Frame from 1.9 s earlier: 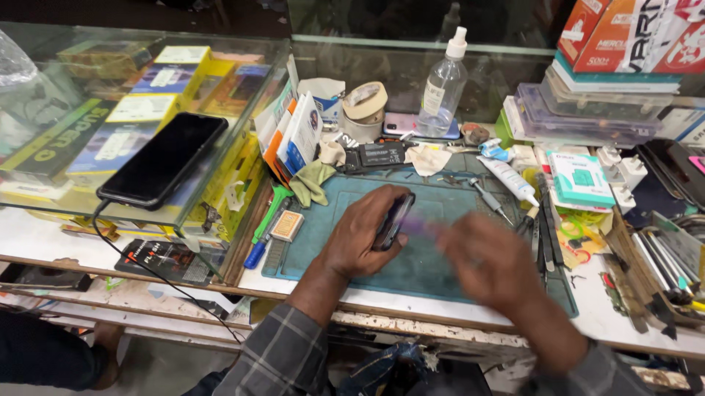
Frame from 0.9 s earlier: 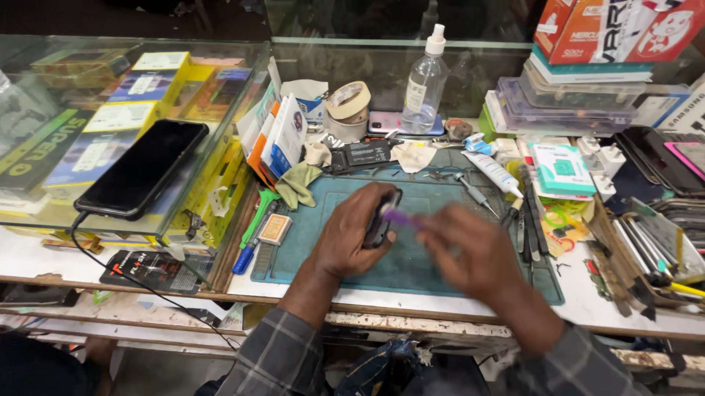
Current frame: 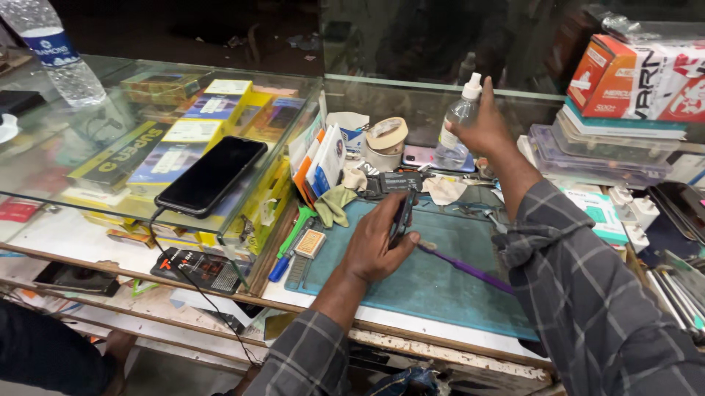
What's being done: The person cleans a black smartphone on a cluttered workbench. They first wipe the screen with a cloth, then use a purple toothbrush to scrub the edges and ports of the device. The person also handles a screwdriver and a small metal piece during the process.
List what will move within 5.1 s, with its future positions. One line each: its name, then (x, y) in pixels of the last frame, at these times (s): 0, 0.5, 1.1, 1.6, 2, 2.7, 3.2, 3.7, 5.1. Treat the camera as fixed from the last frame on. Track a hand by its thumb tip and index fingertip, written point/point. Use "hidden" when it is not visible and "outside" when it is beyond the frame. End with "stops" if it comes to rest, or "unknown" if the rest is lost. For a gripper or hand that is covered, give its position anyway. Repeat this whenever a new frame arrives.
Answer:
black smartphone: (402, 218) (401, 221) (390, 211) (385, 215) (386, 219) (385, 218) (386, 219) (385, 217) (385, 229)
clear spray bottle: (458, 128) (468, 171) (456, 239) (460, 248) (467, 252) (470, 255) (469, 255) (467, 260) (464, 145)
left hand: (418, 233)/(407, 193) (416, 238)/(402, 190) (407, 225)/(394, 175) (398, 237)/(396, 176) (389, 247)/(397, 181) (389, 243)/(396, 180) (390, 243)/(396, 181) (389, 241)/(397, 180) (399, 246)/(392, 198)
right hand: (449, 127)/(495, 75) (459, 171)/(490, 108) (434, 237)/(438, 164) (416, 261)/(423, 189) (415, 261)/(419, 197) (417, 258)/(421, 197) (416, 260)/(419, 197) (415, 262)/(417, 202) (458, 132)/(500, 72)

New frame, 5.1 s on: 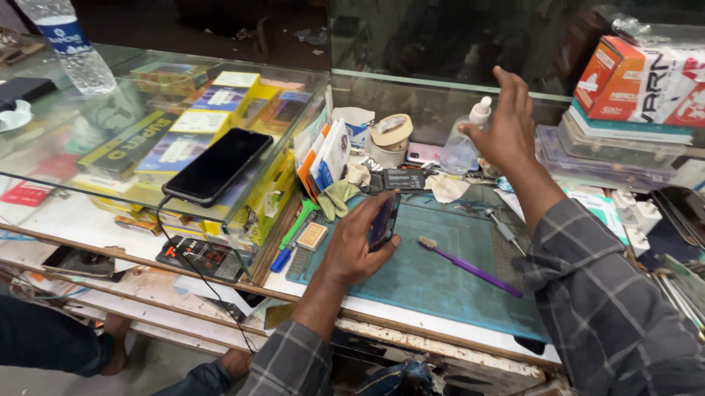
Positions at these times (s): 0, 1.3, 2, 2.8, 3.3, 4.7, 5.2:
black smartphone: (383, 221) (392, 226) (390, 226) (389, 227) (393, 229) (394, 238) (398, 239)
purple toothbrush: hidden (456, 222) (438, 246) (443, 230) (453, 226) (446, 237) (445, 246)
clear spray bottle: (465, 141) (472, 126) stops
left hand: (397, 238)/(392, 191) (403, 247)/(406, 197) (404, 246)/(407, 189) (406, 247)/(408, 191) (407, 249)/(409, 193) (408, 256)/(414, 200) (410, 258)/(417, 202)
right hand: (461, 129)/(503, 68) (456, 217)/(451, 216) (434, 241)/(438, 238) (432, 242)/(439, 247) (442, 228)/(445, 228) (440, 242)/(442, 235) (436, 250)/(438, 247)

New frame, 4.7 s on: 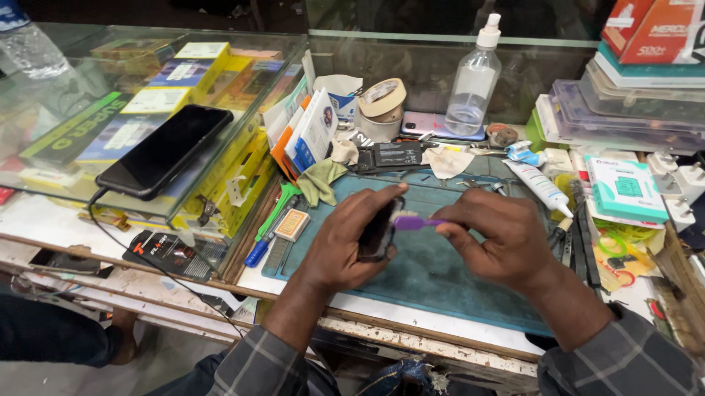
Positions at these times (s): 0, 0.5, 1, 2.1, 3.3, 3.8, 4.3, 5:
purple toothbrush: (444, 223) (444, 233) (446, 223) (447, 227) (433, 251) (451, 231) (446, 236) (448, 226)
right hand: (435, 231)/(438, 223) (431, 240)/(435, 235) (432, 237)/(435, 236) (434, 242)/(434, 242) (428, 252)/(427, 248) (440, 233)/(441, 236) (438, 238)/(442, 236) (437, 231)/(445, 231)

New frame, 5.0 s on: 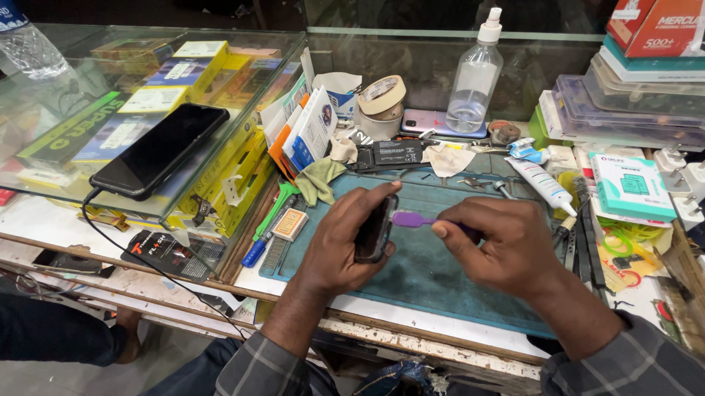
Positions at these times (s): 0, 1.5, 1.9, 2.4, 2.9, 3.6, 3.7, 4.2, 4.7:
purple toothbrush: (445, 223) (432, 245) (438, 230) (438, 242) (434, 238) (435, 236) (436, 232) (431, 247) (432, 257)
right hand: (433, 229)/(442, 228) (422, 247)/(432, 243) (428, 238)/(434, 237) (431, 247)/(440, 245) (424, 246)/(431, 253) (426, 241)/(429, 238) (426, 237)/(430, 234) (415, 257)/(425, 249) (420, 259)/(430, 255)

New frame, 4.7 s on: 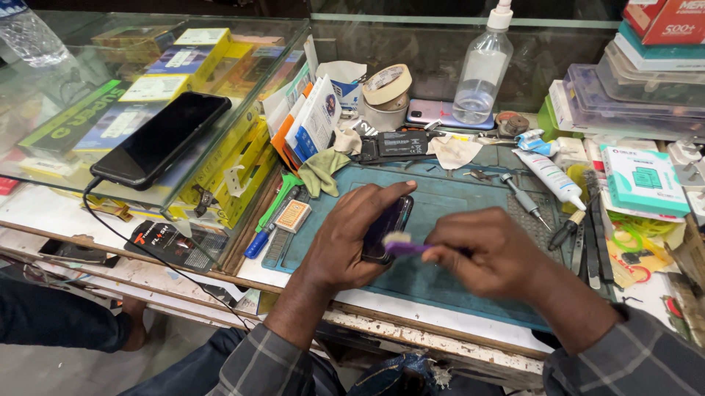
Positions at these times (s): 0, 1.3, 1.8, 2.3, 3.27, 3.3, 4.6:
purple toothbrush: (438, 251) (441, 229) (436, 232) (435, 238) (436, 229) (439, 227) (449, 216)
left hand: (405, 251)/(410, 182) (404, 246)/(410, 180) (403, 247)/(404, 179) (401, 249)/(406, 180) (405, 242)/(406, 177) (406, 242)/(408, 178) (400, 237)/(398, 172)
right hand: (426, 253)/(436, 249) (427, 239)/(435, 240) (423, 238)/(433, 243) (427, 243)/(435, 246) (422, 244)/(429, 245) (423, 241)/(430, 243) (434, 226)/(434, 227)

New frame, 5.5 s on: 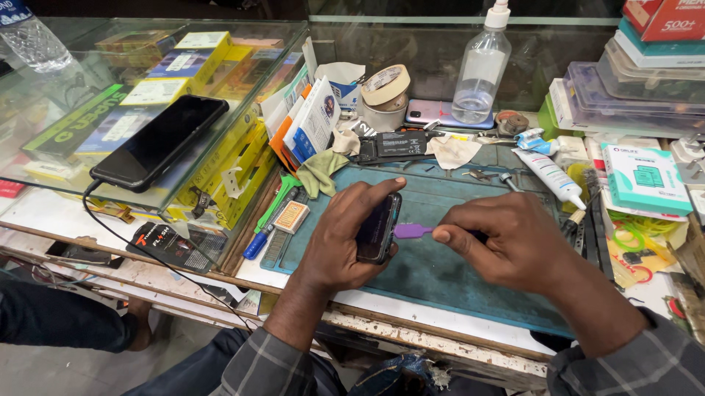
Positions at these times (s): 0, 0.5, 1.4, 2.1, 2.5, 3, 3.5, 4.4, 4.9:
purple toothbrush: (445, 231) (449, 227) (446, 229) (448, 224) (444, 230) (447, 224) (446, 225) (444, 230) (457, 222)
left hand: (402, 247)/(398, 178) (400, 249)/(402, 179) (398, 246)/(400, 176) (399, 244)/(401, 175) (400, 242)/(400, 173) (398, 245)/(400, 174) (399, 246)/(403, 179) (398, 244)/(405, 179) (397, 256)/(414, 188)
right hand: (437, 237)/(445, 237) (441, 235)/(453, 236) (436, 234)/(455, 241) (433, 234)/(452, 236) (432, 236)/(448, 237) (435, 229)/(449, 232) (434, 231)/(457, 237) (434, 234)/(436, 245) (448, 227)/(453, 222)

